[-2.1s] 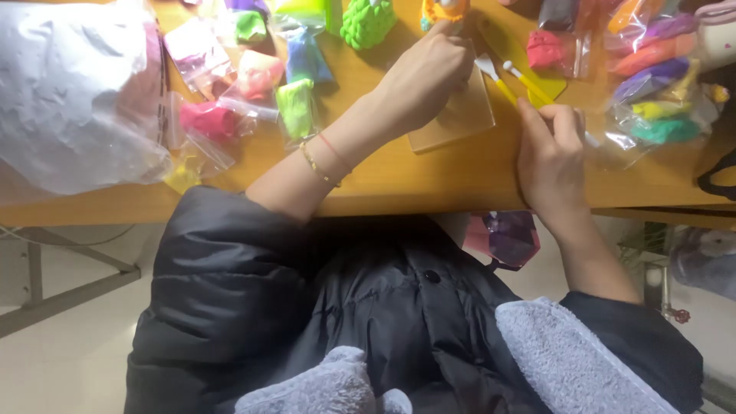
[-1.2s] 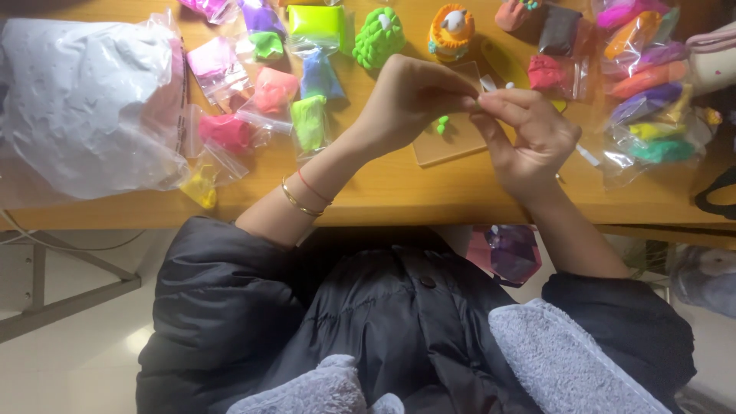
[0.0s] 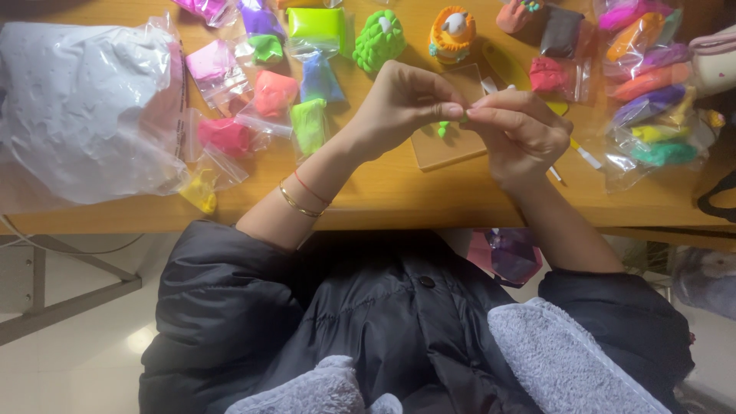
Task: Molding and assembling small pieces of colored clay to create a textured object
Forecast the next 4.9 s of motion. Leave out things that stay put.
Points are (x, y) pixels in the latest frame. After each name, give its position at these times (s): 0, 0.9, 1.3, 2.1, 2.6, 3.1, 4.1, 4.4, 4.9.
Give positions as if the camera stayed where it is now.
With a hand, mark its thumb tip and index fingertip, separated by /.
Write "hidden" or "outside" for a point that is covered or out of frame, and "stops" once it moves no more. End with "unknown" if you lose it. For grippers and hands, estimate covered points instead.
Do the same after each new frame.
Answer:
green textured clay figure: (378, 40) (378, 40) (385, 36) (415, 55) (416, 55) (419, 53) (422, 52) (391, 41) (386, 45)
small green clay piece: (463, 116) (484, 87) (480, 86) hidden hidden hidden hidden hidden hidden
left hand: (465, 116)/(463, 114) (428, 53)/(416, 9) (387, 53)/(387, 39) (418, 42)/(418, 36) (432, 53)/(428, 10) (445, 84)/(436, 18) (448, 80)/(435, 23) (413, 66)/(393, 13) (378, 77)/(390, 19)
right hand: (466, 114)/(471, 112) (482, 90)/(487, 78) (483, 88)/(485, 80) (449, 73)/(452, 70) (443, 72)/(448, 70) (434, 84)/(448, 80) (423, 87)/(443, 84) (442, 104)/(449, 96) (438, 140)/(439, 129)

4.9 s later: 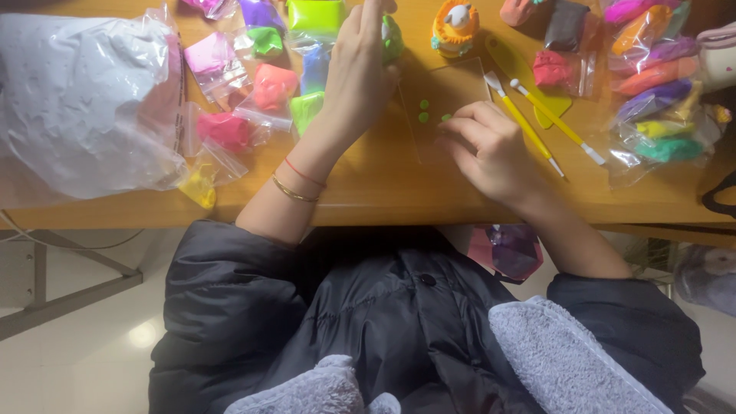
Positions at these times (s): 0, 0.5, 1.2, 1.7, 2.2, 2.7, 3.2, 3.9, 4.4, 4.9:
yellow sculpting tool with flat white blade: (526, 127) (526, 127) (524, 112) (523, 106) (506, 107) (520, 105) (526, 109) hidden hidden hidden
small green clay piece: (442, 128) (452, 114) (468, 94) (469, 95) (469, 95) (469, 95) (464, 89) (454, 79) (452, 111) (453, 94)
left hand: (380, 73)/(392, 13) (412, 33)/outside (417, 36)/(422, 15) (426, 44)/(435, 30) (423, 46)/(431, 35) (414, 64)/(450, 47) (450, 75)/(456, 96) (453, 81)/(455, 80) (452, 105)/(450, 103) (433, 69)/(439, 61)
right hand: (440, 137)/(442, 126) (456, 122)/(452, 121) (472, 92)/(470, 86) (524, 112)/(526, 106) (510, 115)/(516, 118) (526, 109)/(528, 112) (530, 103)/(532, 103) (444, 87)/(457, 79) (448, 103)/(457, 104) (448, 93)/(459, 92)

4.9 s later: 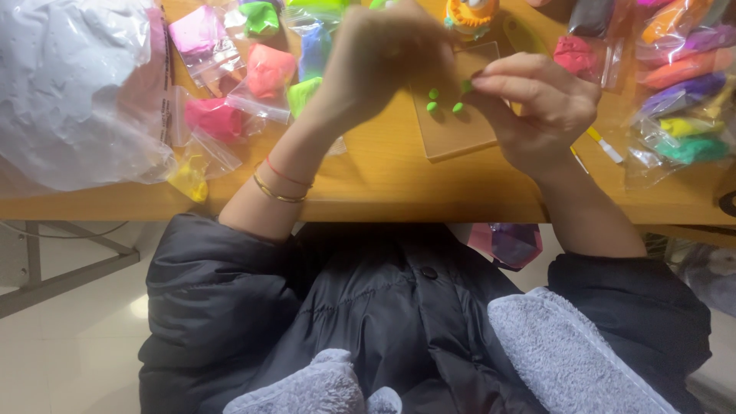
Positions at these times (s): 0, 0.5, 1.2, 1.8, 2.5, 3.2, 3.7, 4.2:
green textured clay figure: (381, 6) (426, 45) (438, 75) (434, 58) (404, 30) (393, 34) stops
yellow sculpting tool with flat white blade: hidden hidden (567, 146) (556, 127) (546, 111) (513, 120) (549, 102) (530, 92)
left hand: (449, 59)/(457, 50) (437, 43)/(426, 31) (450, 75)/(449, 38) (444, 59)/(438, 17) (413, 44)/(391, 20) unknown
right hand: (463, 85)/(476, 85) (459, 83)/(474, 80) (450, 98)/(460, 95) (458, 94)/(474, 78) (547, 121)/(559, 110) (533, 115)/(533, 125) (562, 106)/(565, 113) (543, 117)/(533, 106)

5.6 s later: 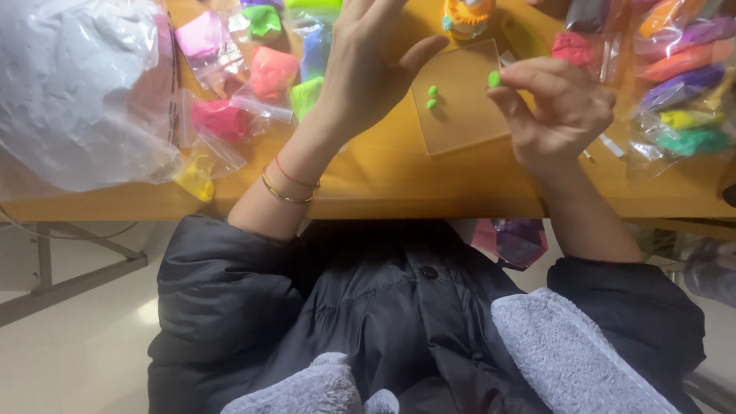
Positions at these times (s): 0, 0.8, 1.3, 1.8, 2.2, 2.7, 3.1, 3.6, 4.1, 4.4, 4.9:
green textured clay figure: hidden hidden (398, 27) (422, 41) (455, 59) (458, 63) (459, 62) (464, 54) (464, 57) (413, 18) (401, 28)
small green clay piece: (495, 79) (495, 72) (491, 73) (495, 74) (487, 98) (457, 111) hidden hidden hidden hidden hidden
right hand: (487, 84)/(500, 78) (489, 76)/(503, 71) (486, 79)/(500, 73) (490, 78)/(502, 74) (481, 100)/(497, 97) (453, 112)/(460, 107) (452, 105)/(461, 104) (458, 100)/(467, 102) (458, 106)/(471, 105) (440, 113)/(436, 95) (432, 107)/(432, 101)

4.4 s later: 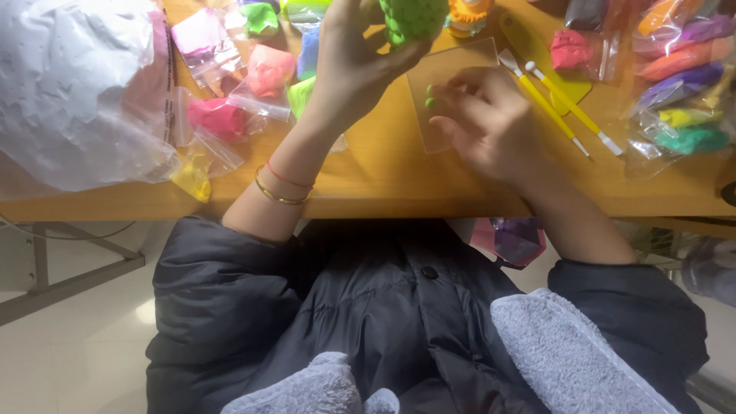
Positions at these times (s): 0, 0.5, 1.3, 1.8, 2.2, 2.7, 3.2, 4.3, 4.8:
green textured clay figure: (414, 16) (401, 27) (391, 37) stops
yellow sculpting tool with flat white blade: (546, 106) (546, 106) (546, 106) (544, 103) (541, 99) (540, 103) (531, 107) (529, 110) (528, 111)
left hand: (428, 43)/(406, 16) (387, 59)/(392, 9) (470, 85)/(460, 70) (451, 86)/(437, 106) (449, 86)/(431, 108) (452, 94)/(425, 116) (438, 105)/(439, 114) (440, 110)/(425, 122) (428, 95)/(422, 119)
right hand: (440, 112)/(436, 94) (432, 106)/(432, 100) (493, 98)/(501, 83) (535, 108)/(544, 89) (543, 104)/(550, 102) (546, 112)/(553, 102) (538, 114)/(543, 106) (534, 116)/(539, 109) (533, 118)/(539, 110)

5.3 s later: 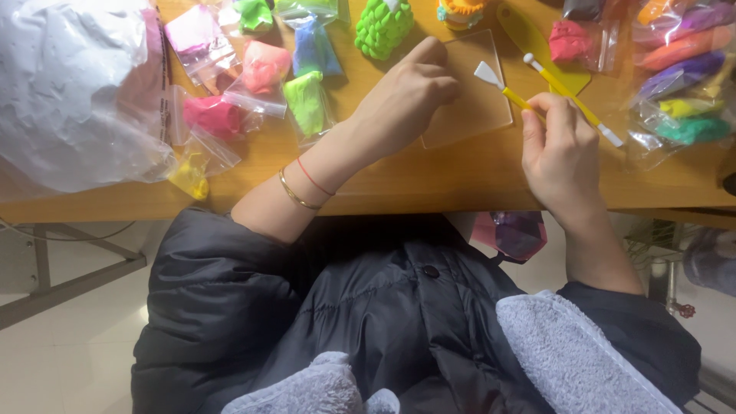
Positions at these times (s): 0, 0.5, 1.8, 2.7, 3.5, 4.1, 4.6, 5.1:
yellow sculpting tool with flat white blade: (523, 105) (516, 121) (516, 124) (517, 125) (513, 133) stops
left hand: (432, 89)/(423, 109) (433, 87)/(428, 102) (433, 81)/(421, 106) (448, 84)/(434, 100) (424, 82)/(422, 105) (437, 72)/(442, 93) (431, 72)/(440, 94) (439, 71)/(441, 93)
right hand: (530, 113)/(535, 106) (526, 125)/(517, 112) (527, 128)/(519, 115) (527, 130)/(519, 118) (526, 144)/(517, 123) stops

